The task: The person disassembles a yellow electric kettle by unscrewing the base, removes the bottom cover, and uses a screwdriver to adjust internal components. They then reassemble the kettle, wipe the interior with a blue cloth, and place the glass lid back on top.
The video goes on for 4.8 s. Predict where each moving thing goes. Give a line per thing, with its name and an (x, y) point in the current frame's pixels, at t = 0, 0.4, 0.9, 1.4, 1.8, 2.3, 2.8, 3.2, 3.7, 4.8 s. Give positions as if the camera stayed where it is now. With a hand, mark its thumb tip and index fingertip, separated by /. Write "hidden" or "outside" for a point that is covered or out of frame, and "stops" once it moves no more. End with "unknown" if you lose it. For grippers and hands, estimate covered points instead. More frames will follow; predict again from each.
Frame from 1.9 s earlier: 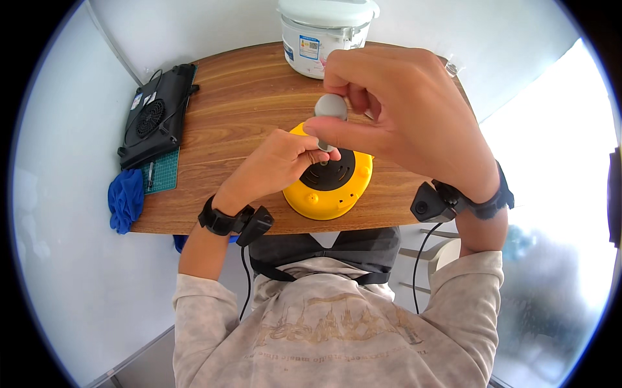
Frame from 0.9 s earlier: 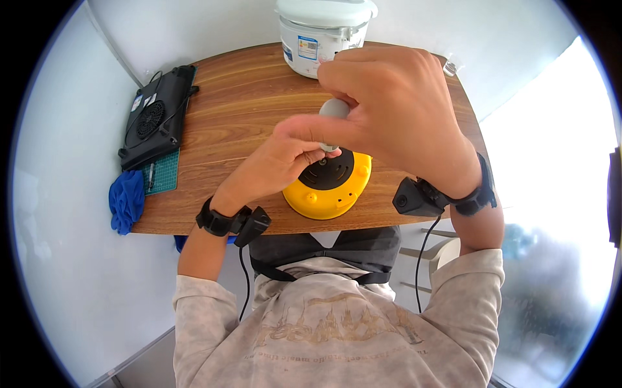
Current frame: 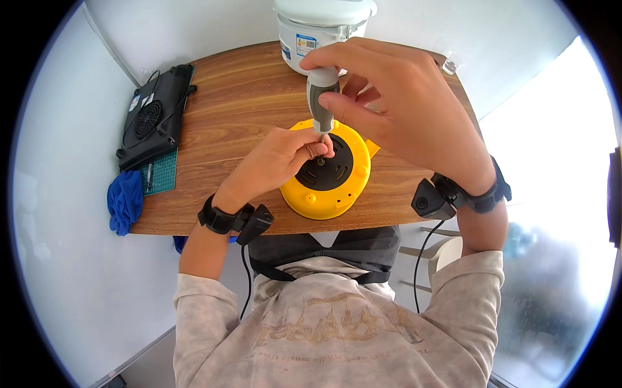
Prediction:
gray-handled screwdriver: (324, 122) (325, 123) (330, 135) (322, 131) (328, 133) (328, 131) (331, 132) (329, 133) (330, 133) (331, 140)
left hand: (325, 146)/(326, 148) (326, 147)/(325, 152) (328, 151)/(320, 140) (323, 145)/(326, 135) (335, 151)/(331, 115) (316, 130)/(322, 118) (323, 146)/(337, 111) (327, 138)/(325, 99) (318, 129)/(327, 93) (320, 134)/(332, 104)
right hand: (333, 96)/(310, 67) (328, 93)/(321, 66) (298, 118)/(341, 87) (307, 132)/(310, 78) (291, 126)/(330, 86) (313, 132)/(317, 88) (320, 133)/(337, 91) (323, 116)/(352, 89) (322, 125)/(329, 86) (323, 121)/(349, 100)

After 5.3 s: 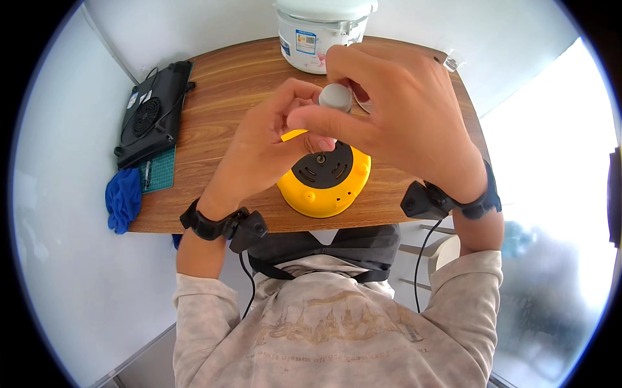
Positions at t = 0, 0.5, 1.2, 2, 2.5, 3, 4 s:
left hand: (331, 143)/(329, 101) (324, 146)/(326, 118) (323, 145)/(319, 125) (313, 171)/(321, 146) (320, 156)/(321, 148) (318, 161)/(317, 152) (316, 160)/(315, 152)
right hand: (307, 119)/(340, 87) (326, 123)/(307, 99) (302, 122)/(319, 87) (318, 110)/(359, 90) (307, 97)/(353, 76) (319, 111)/(342, 84) (317, 101)/(363, 92)

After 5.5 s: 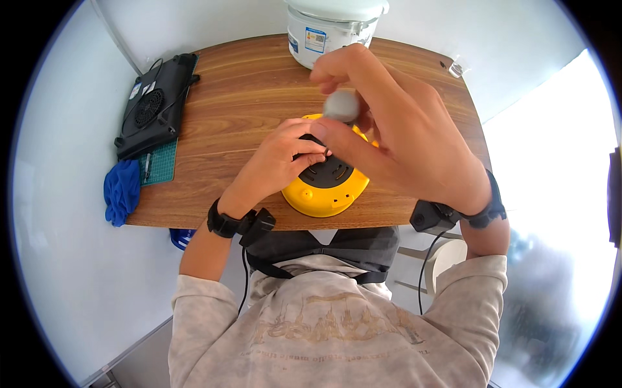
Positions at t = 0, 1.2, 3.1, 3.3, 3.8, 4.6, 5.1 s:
gray-handled screwdriver: (332, 134) (340, 132) (339, 131) (342, 136) (353, 127) (340, 130) (343, 134)
right hand: (327, 118)/(324, 101) (329, 105)/(364, 87) (341, 111)/(349, 80) (324, 105)/(366, 94) (325, 121)/(335, 84) (354, 108)/(346, 77) (329, 105)/(368, 89)

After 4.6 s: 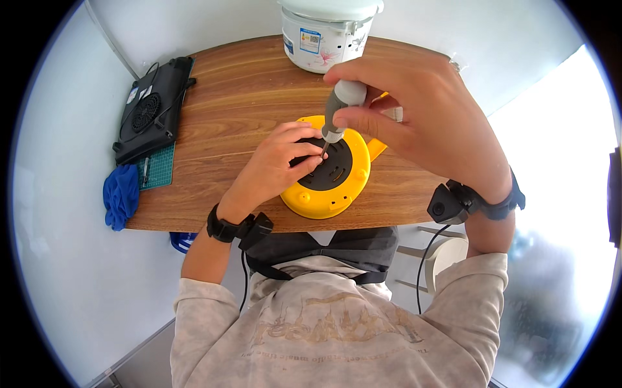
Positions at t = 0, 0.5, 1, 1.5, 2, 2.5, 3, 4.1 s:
right hand: (346, 109)/(338, 77) (321, 107)/(361, 89) (334, 122)/(322, 85) (331, 100)/(358, 85) (325, 109)/(337, 79) (329, 124)/(325, 92) (333, 121)/(338, 92) (337, 114)/(314, 92)

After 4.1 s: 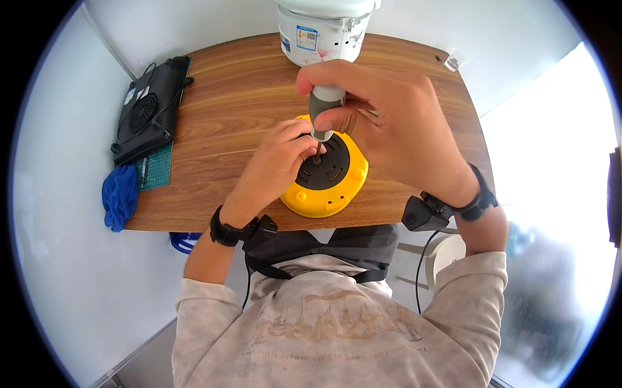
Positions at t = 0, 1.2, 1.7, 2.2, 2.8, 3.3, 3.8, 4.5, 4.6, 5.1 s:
gray-handled screwdriver: (323, 130) (417, 158) (407, 156) stops
yellow electric kettle: (322, 167) (322, 167) (322, 167) (322, 167) (311, 166) (312, 167) (301, 154) (298, 150) (301, 151) (303, 152)
left hand: (311, 155)/(313, 151) (305, 152)/(309, 150) (297, 149)/(306, 142) (268, 140)/(268, 121) (249, 154)/(262, 165) (258, 159)/(275, 176) (265, 192)/(229, 126) (275, 197)/(235, 133) (277, 198)/(238, 134) (158, 165)/(139, 147)
right hand: (333, 111)/(309, 90) (431, 173)/(441, 169) (420, 171)/(430, 157) (421, 173)/(428, 158) (398, 160)/(407, 144) (360, 171)/(370, 152) (365, 192)/(379, 127) (360, 186)/(355, 150) (363, 185)/(357, 150) (365, 185)/(359, 150)

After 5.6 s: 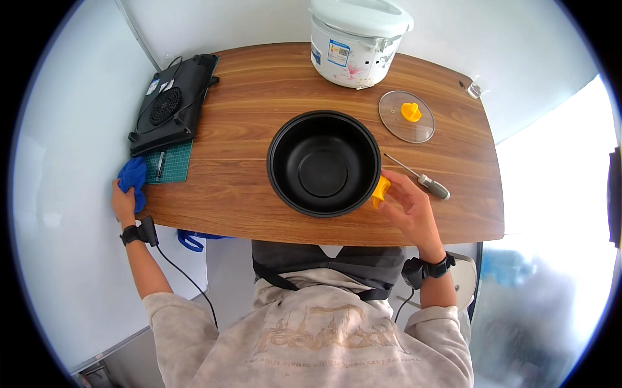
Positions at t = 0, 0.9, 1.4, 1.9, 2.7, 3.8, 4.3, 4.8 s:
yellow electric kettle: (324, 164) (324, 164) (326, 163) (335, 163) (339, 173) (341, 184) stops
blue cloth: (133, 181) (350, 161) (319, 163) (320, 179) (320, 196) (333, 156) (342, 159) (327, 181)
left hand: (130, 186)/(117, 179) (329, 166)/(322, 127) (288, 143)/(294, 128) (289, 138)/(295, 128) (298, 141)/(306, 131) (294, 163)/(305, 147) (295, 163)/(305, 142) (302, 145)/(301, 153)
right hand: (382, 206)/(380, 172) (362, 186)/(370, 124) (321, 188)/(323, 143) (315, 182)/(303, 173) (324, 196)/(309, 190) (342, 151)/(320, 108) (365, 155)/(350, 115) (352, 193)/(332, 158)

